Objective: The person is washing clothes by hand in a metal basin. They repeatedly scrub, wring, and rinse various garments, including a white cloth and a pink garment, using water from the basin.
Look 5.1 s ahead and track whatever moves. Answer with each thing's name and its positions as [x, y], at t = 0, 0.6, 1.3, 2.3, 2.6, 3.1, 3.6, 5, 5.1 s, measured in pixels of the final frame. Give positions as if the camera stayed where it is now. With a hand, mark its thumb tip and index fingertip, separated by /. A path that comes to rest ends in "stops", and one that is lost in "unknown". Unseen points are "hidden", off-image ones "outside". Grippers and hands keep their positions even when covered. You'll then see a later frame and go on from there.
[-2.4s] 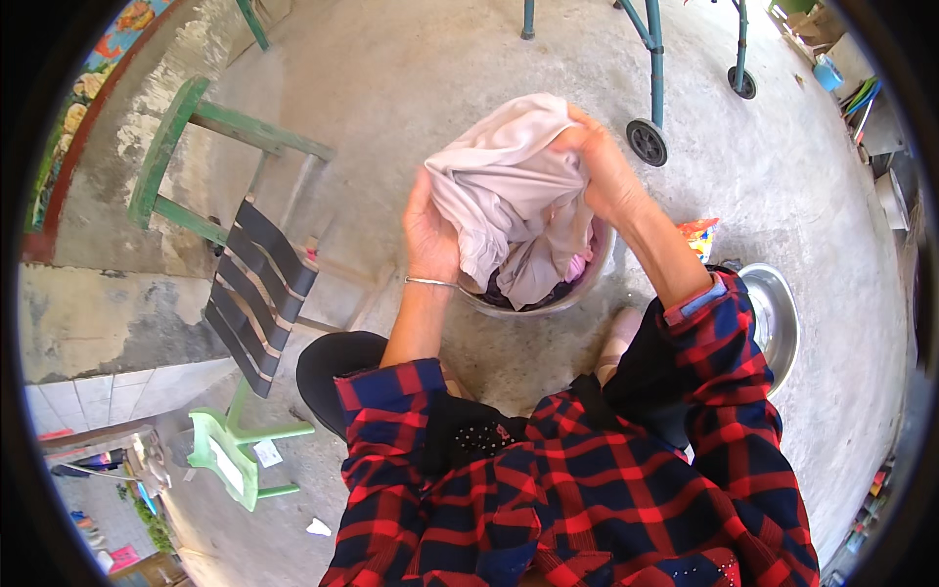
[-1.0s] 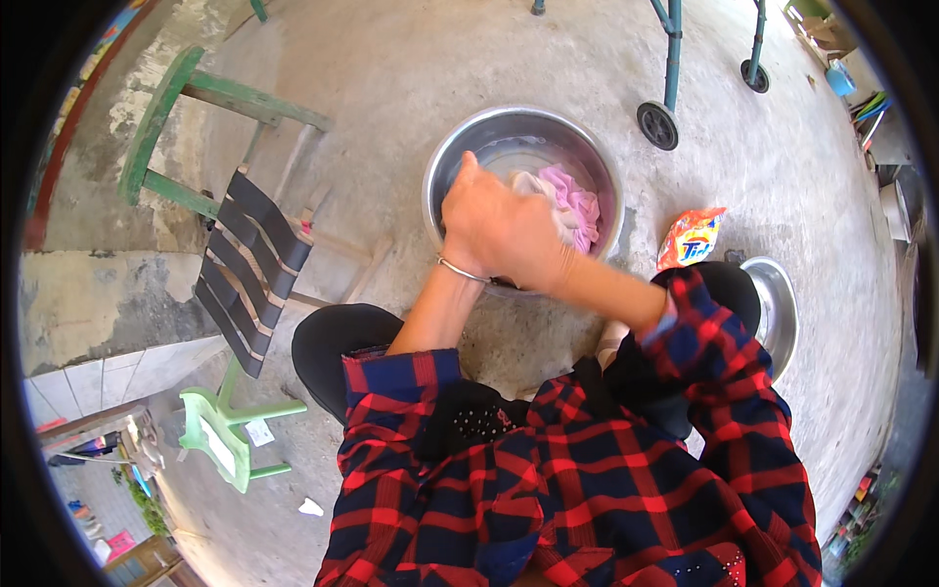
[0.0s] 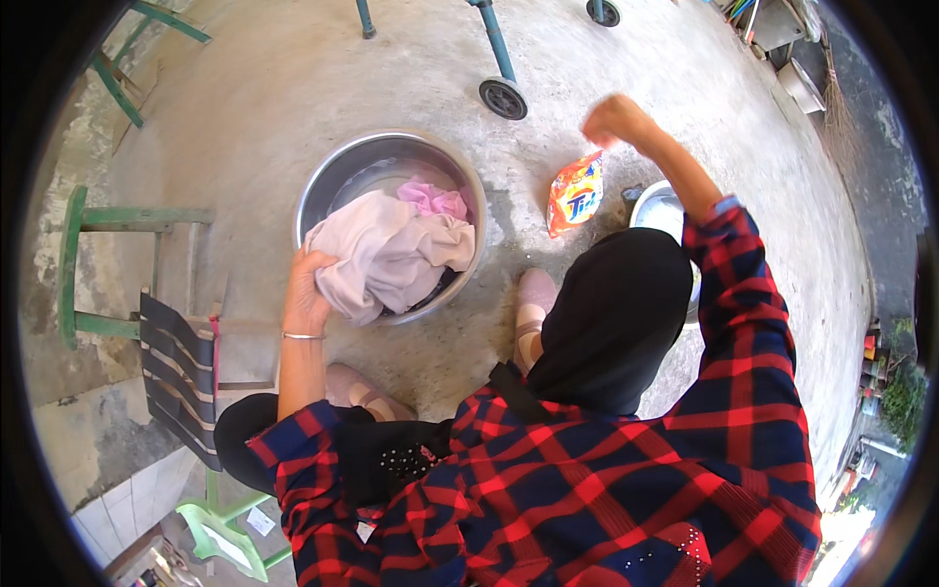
off-white cloth: [384, 252] [381, 247] [380, 263] [384, 285] [383, 289] [378, 290] [331, 238] [341, 228] [338, 225]
left hand: [326, 258]/[331, 228] [322, 253]/[339, 241] [336, 266]/[358, 252] [368, 339]/[365, 299] [362, 341]/[359, 305] [324, 309]/[333, 297] [298, 215]/[326, 199] [289, 219]/[313, 199] [282, 216]/[305, 196]
right hand: [580, 133]/[578, 137] [566, 196]/[564, 197] [573, 184]/[571, 184] [400, 226]/[401, 227] [383, 291]/[368, 281] [402, 250]/[395, 230] [305, 263]/[333, 252] [347, 106]/[356, 120] [338, 119]/[348, 130]

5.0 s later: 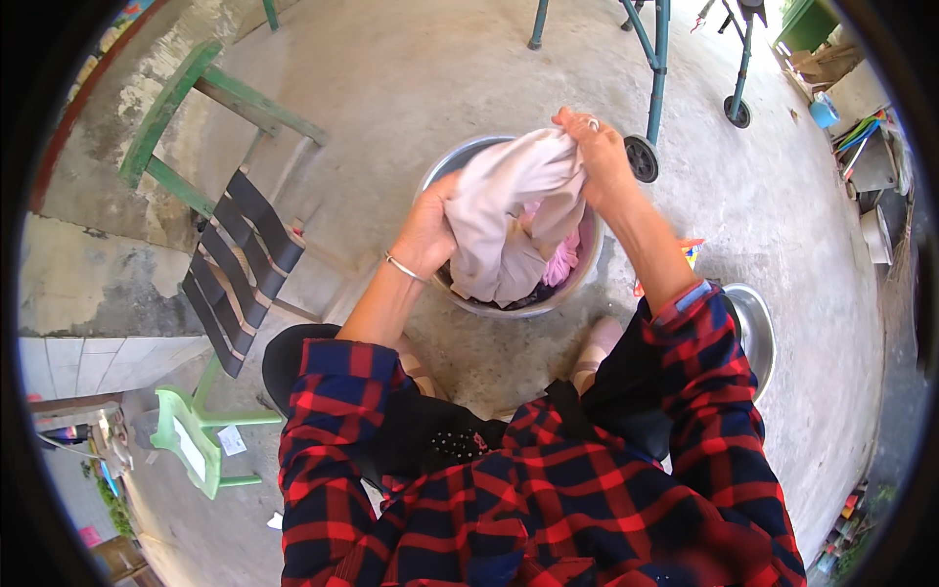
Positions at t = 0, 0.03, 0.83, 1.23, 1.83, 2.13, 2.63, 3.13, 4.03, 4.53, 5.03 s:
off-white cloth: [508, 205] [506, 202] [516, 241] [511, 257] [479, 218] [498, 209] [503, 188] [504, 274] [519, 220] [471, 199] [504, 202]
left hand: [464, 173]/[488, 168] [457, 167]/[480, 161] [485, 162]/[506, 172] [484, 165]/[504, 177] [401, 135]/[434, 150] [416, 137]/[442, 147] [427, 131]/[458, 128] [457, 154]/[489, 161] [504, 167]/[502, 143] [402, 122]/[430, 112] [439, 156]/[499, 163]
right hand: [562, 107]/[563, 123] [553, 114]/[555, 127] [471, 166]/[486, 171] [461, 167]/[480, 177] [501, 187]/[497, 157] [548, 175]/[532, 169] [540, 124]/[531, 127] [449, 184]/[468, 187] [512, 129]/[523, 140] [505, 236]/[496, 213] [536, 115]/[523, 121]

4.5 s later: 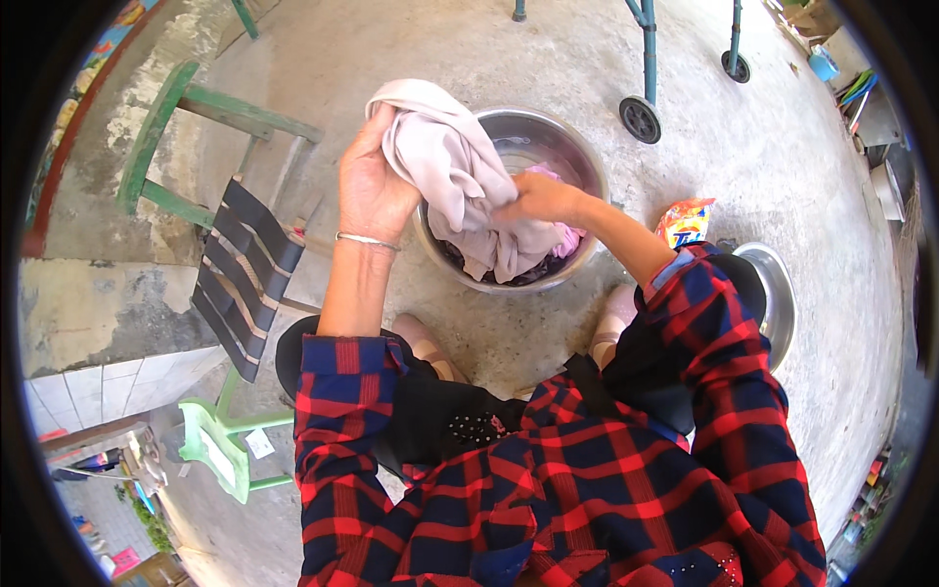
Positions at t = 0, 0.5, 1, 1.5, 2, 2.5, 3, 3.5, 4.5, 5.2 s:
off-white cloth: [462, 176] [495, 175] [503, 255] [501, 212] [481, 185] [485, 180] [491, 185] [488, 188] [497, 187] [511, 264]
left hand: [377, 108]/[405, 93] [423, 137]/[488, 136] [465, 143]/[492, 141] [470, 144]/[496, 141] [434, 136]/[468, 124] [435, 120]/[479, 123] [451, 133]/[456, 127] [436, 129]/[451, 129] [440, 149]/[469, 160] [456, 151]/[483, 157]
right hand: [504, 210]/[494, 188] [514, 80]/[502, 88] [458, 186]/[466, 167] [475, 132]/[490, 137] [480, 135]/[471, 114] [505, 117]/[483, 131] [501, 125]/[483, 123] [501, 113]/[476, 116] [451, 206]/[462, 198] [461, 184]/[477, 180]

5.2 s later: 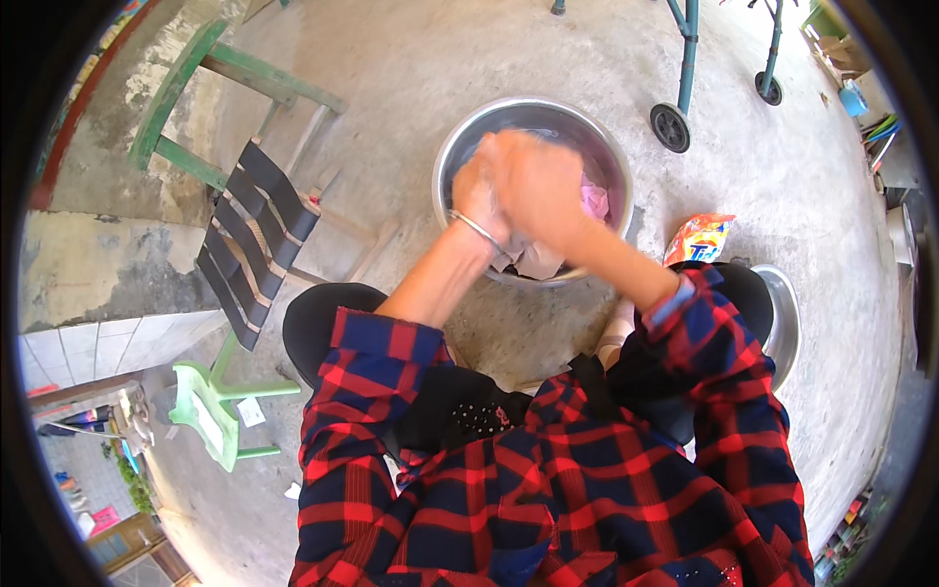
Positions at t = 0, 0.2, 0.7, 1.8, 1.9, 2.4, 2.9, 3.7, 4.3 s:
off-white cloth: [534, 255] [497, 260] [527, 224] [505, 211] [506, 207] [449, 182] [483, 160] [500, 212] [526, 222]
pink garment: [591, 201] [591, 201] [591, 201] [591, 201] [591, 201] [591, 201] [591, 201] [580, 211] [618, 118]
left hand: [490, 134]/[517, 144] [489, 129]/[513, 143] [491, 135]/[512, 142] [465, 105]/[483, 104] [466, 111]/[479, 109] [379, 93]/[379, 93] [480, 171]/[483, 128] [462, 200]/[481, 172] [537, 265]/[535, 221]
right hand: [493, 168]/[510, 166] [479, 158]/[497, 159] [492, 151]/[507, 151] [497, 157]/[488, 140] [496, 164]/[473, 137] [547, 251]/[556, 237] [524, 82]/[499, 73] [588, 192]/[584, 188] [647, 88]/[633, 72]

